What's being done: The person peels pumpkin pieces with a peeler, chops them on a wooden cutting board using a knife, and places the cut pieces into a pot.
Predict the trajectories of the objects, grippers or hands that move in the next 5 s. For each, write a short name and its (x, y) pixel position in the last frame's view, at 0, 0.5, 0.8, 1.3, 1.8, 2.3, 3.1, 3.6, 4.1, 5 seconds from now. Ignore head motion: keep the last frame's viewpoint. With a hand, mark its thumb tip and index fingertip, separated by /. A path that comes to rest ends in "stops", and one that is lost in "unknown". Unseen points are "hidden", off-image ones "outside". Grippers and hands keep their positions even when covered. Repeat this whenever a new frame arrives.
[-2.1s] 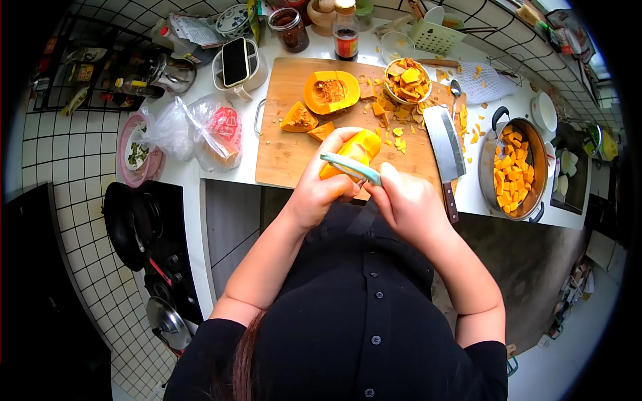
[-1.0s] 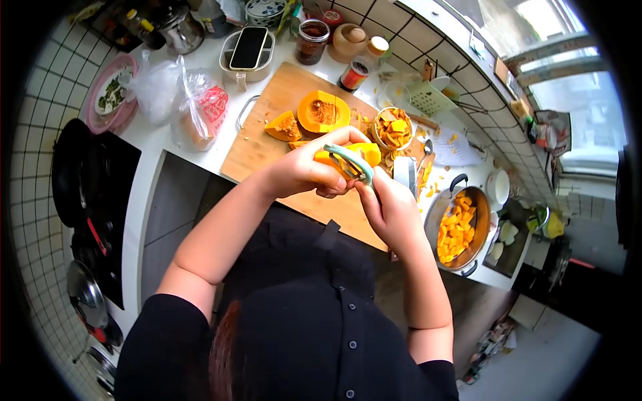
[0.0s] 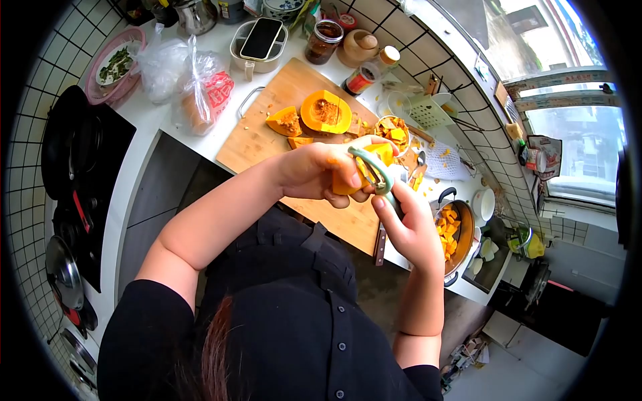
mint green peeler: (377, 172) (373, 184) (371, 180) (385, 168) (375, 157) (366, 153) (378, 165) (371, 170) (368, 173) (367, 162)
oblong peeled pumpkin piece: (363, 166) (368, 164) (367, 165) (364, 165) (355, 155) (345, 164) (341, 157) (352, 171) (364, 175) (362, 168)
left hand: (350, 182)/(390, 154) (355, 198)/(379, 153) (353, 197)/(374, 153) (361, 189)/(380, 138) (352, 182)/(369, 141) (343, 183)/(362, 144) (337, 177)/(349, 145) (349, 188)/(363, 162) (361, 192)/(370, 168) (359, 183)/(371, 157)
right hand: (373, 200)/(383, 198) (360, 208)/(370, 195) (362, 204)/(373, 193) (367, 196)/(371, 190) (363, 185)/(362, 188) (368, 177)/(384, 183) (363, 184)/(370, 159) (370, 194)/(365, 200) (367, 195)/(370, 204) (365, 181)/(379, 190)

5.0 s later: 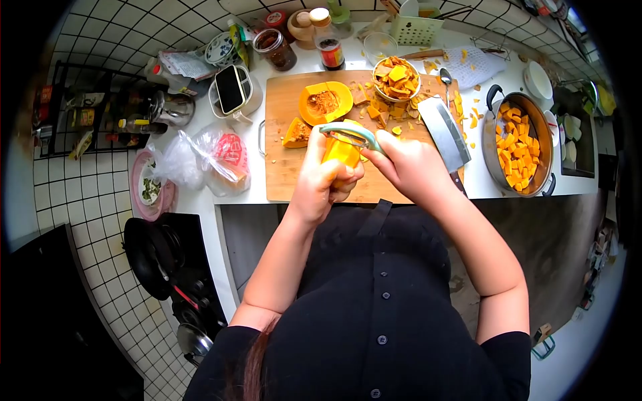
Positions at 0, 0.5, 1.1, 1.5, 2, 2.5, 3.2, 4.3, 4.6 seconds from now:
mint green peeler: (354, 135) (351, 139) (430, 126) (403, 151) (375, 154) (392, 151) (395, 165) (366, 187) (366, 187)
cleaver with wooden handle: (444, 136) (444, 136) (444, 136) (444, 136) (444, 136) (444, 136) (444, 136) (451, 131) (401, 172)
oblong peeled pumpkin piece: (343, 150) (338, 149) (348, 166) (336, 173) (332, 193) (318, 198) (330, 229) (359, 186) (365, 181)
left hand: (346, 167)/(348, 132) (336, 171)/(344, 135) (342, 189)/(354, 147) (339, 194)/(339, 156) (326, 213)/(342, 175) (325, 207)/(313, 182) (337, 235)/(321, 225) (357, 195)/(347, 186) (364, 190)/(355, 180)
right hand: (365, 155)/(386, 153) (367, 145)/(389, 142) (425, 130)/(415, 158) (380, 172)/(393, 170) (376, 168)/(381, 173) (404, 158)/(416, 156) (406, 148)/(405, 136) (456, 171)/(462, 155) (424, 199)/(428, 214)

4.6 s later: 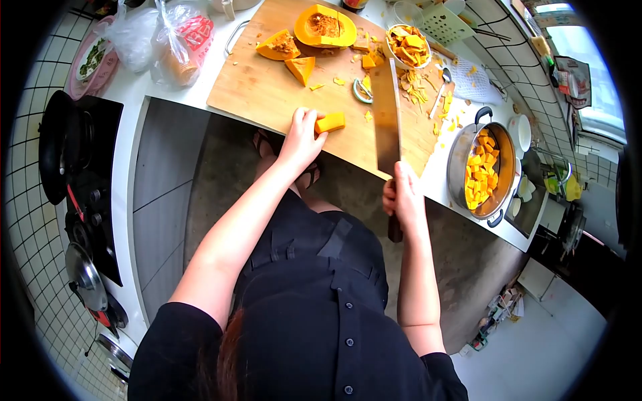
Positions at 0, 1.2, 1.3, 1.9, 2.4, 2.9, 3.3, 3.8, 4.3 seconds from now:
cleaver with wooden handle: (386, 122) (344, 112) (351, 113) (348, 115) (344, 115) (356, 105) (343, 112) (342, 108) (343, 103)
right hand: (398, 162)/(395, 181) (351, 150)/(353, 141) (358, 150)/(350, 159) (363, 153)/(356, 172) (358, 150)/(351, 166) (365, 138)/(354, 156) (358, 149)/(351, 167) (354, 143)/(347, 156) (351, 142)/(343, 140)

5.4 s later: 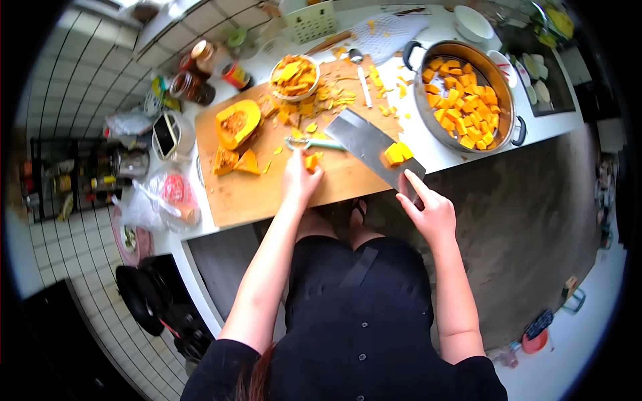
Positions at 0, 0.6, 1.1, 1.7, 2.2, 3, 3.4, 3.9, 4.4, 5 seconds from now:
cleaver with wooden handle: (373, 150) (462, 154) (493, 149) (454, 158) (395, 126) (373, 121) (373, 117) (291, 186) (271, 192) (267, 192)
oblong peeled pumpkin piece: (311, 161) (472, 90) hidden hidden hidden hidden hidden hidden hidden hidden
triangular pumpkin wedge: (248, 162) (248, 162) (248, 162) (248, 162) (248, 162) (246, 162) (257, 184) (268, 191) stops
small pumpkin chunks: (397, 153) (476, 153) (492, 126) hidden hidden hidden hidden hidden hidden hidden
left hand: (316, 164)/(304, 153) (483, 99)/(476, 73) (496, 131)/(500, 118) (437, 73)/(433, 76) (284, 182)/(289, 185) (256, 163)/(234, 168) (263, 189)/(248, 180) (267, 200)/(258, 194) (274, 200)/(266, 197) (274, 200)/(267, 198)
right hand: (401, 198)/(409, 174) (468, 193)/(480, 177) (487, 168)/(496, 155) (457, 199)/(460, 191) (403, 174)/(403, 155) (379, 168)/(381, 147) (382, 170)/(386, 149) (315, 223)/(315, 209) (296, 222)/(296, 218) (293, 217)/(302, 227)

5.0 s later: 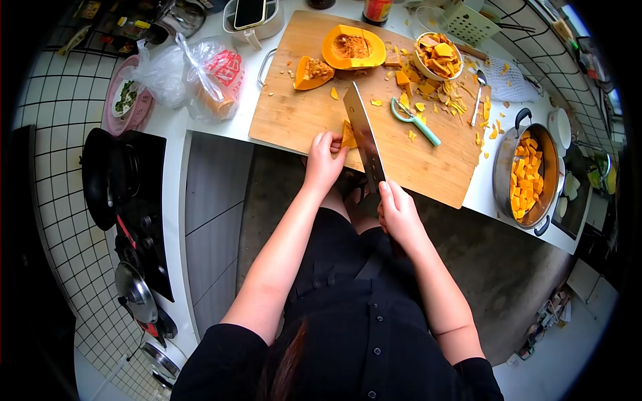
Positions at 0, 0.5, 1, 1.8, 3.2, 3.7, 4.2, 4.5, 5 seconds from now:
cleaver with wooden handle: (365, 139) (395, 136) (406, 144) (384, 131) (378, 125) (369, 117) (363, 116) (359, 111) (408, 95)
triangular pumpkin wedge: (348, 136) (353, 137) (340, 126) (358, 127) (353, 126) (345, 128) (340, 125) (339, 126) (347, 125)
thin pumpkin trimming: hidden hidden hidden hidden (346, 121) (346, 121) (346, 121) (346, 121) (409, 103)
left hand: (346, 148)/(341, 141) (357, 146)/(344, 121) (344, 133)/(330, 109) (351, 137)/(348, 125) (345, 136)/(342, 127) (341, 135)/(338, 127) (339, 134)/(334, 126) (336, 132)/(333, 125) (333, 135)/(331, 122)
right hand: (381, 183)/(380, 198) (410, 188)/(406, 205) (415, 195)/(412, 211) (389, 188)/(382, 179) (369, 181)/(372, 169) (362, 173)/(370, 157) (359, 174)/(366, 156) (354, 165)/(363, 148) (419, 167)/(425, 142)

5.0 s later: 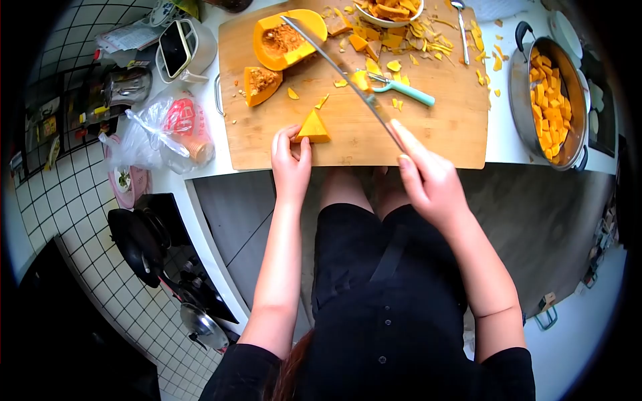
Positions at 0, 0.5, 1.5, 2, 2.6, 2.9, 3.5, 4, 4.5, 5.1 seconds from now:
mint green peeler: (401, 88) (401, 88) (401, 88) (401, 88) (401, 88) (401, 88) (383, 84) (283, 119) (240, 131) (298, 104)
cleaver with wooden handle: (346, 78) (423, 34) (446, 18) (462, 46) (467, 69) (460, 69) (454, 75) stops
triangular pumpkin wedge: (313, 127) (312, 128) (312, 128) (312, 128) (314, 126) (310, 140) (275, 169) (247, 143) (225, 138) (295, 117)
thin pumpkin trimming: (361, 81) outside hidden hidden hidden hidden hidden hidden hidden hidden
left hand: (306, 141)/(298, 129) (402, 37)/outside outside outside (323, 138)/(300, 117) (294, 133)/(305, 122) (249, 149)/(281, 140) (225, 127)/(252, 128) (215, 121)/(229, 126) (274, 100)/(287, 111)
right hand: (400, 161)/(399, 125) (448, 90)/(436, 58) (476, 60)/(464, 38) (509, 112)/(507, 88) (478, 129)/(483, 107) (464, 129)/(470, 105) (404, 106)/(412, 85) (300, 139)/(304, 161) (253, 158)/(270, 164) (315, 120)/(329, 130)

